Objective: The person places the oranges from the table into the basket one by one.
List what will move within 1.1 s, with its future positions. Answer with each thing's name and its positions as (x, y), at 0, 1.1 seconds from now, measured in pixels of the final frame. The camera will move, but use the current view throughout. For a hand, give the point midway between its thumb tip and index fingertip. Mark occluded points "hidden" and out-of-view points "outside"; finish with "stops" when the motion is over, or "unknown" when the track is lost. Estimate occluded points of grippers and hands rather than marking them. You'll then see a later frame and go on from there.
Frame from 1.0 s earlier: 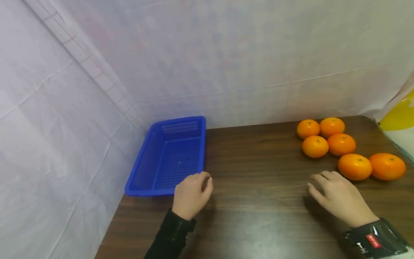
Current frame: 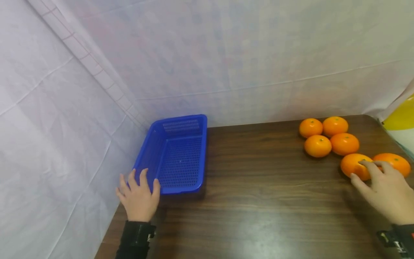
left hand: (150, 174) (140, 177)
right hand: (354, 168) (348, 159)

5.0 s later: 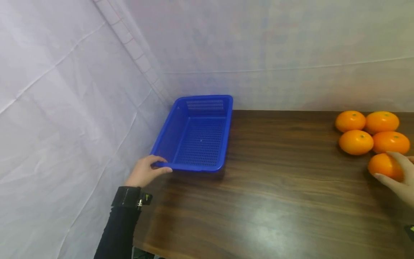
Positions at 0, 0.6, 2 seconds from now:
orange: hidden (345, 158) (272, 147)

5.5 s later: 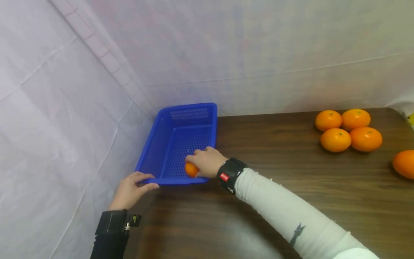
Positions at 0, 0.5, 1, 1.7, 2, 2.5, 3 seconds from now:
right hand: (188, 170) (188, 169) (189, 168) (190, 166) (198, 165) (212, 166) (226, 166)

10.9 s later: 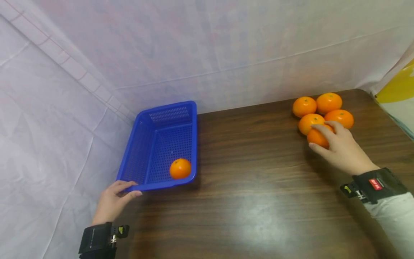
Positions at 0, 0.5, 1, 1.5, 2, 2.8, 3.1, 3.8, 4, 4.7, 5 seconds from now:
orange: (321, 136) (310, 138) (300, 138) (284, 139) (272, 140) (253, 142) (244, 143) (225, 144) (218, 143) (203, 144) (194, 144)
right hand: (310, 136) (298, 138) (286, 138) (272, 139) (261, 141) (243, 145) (234, 146) (215, 147) (209, 147) (194, 147) (186, 148)

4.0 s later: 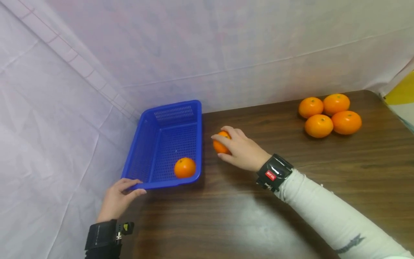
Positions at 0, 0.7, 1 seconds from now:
orange: (223, 142) (208, 143) (199, 143)
right hand: (213, 146) (199, 146) (190, 147)

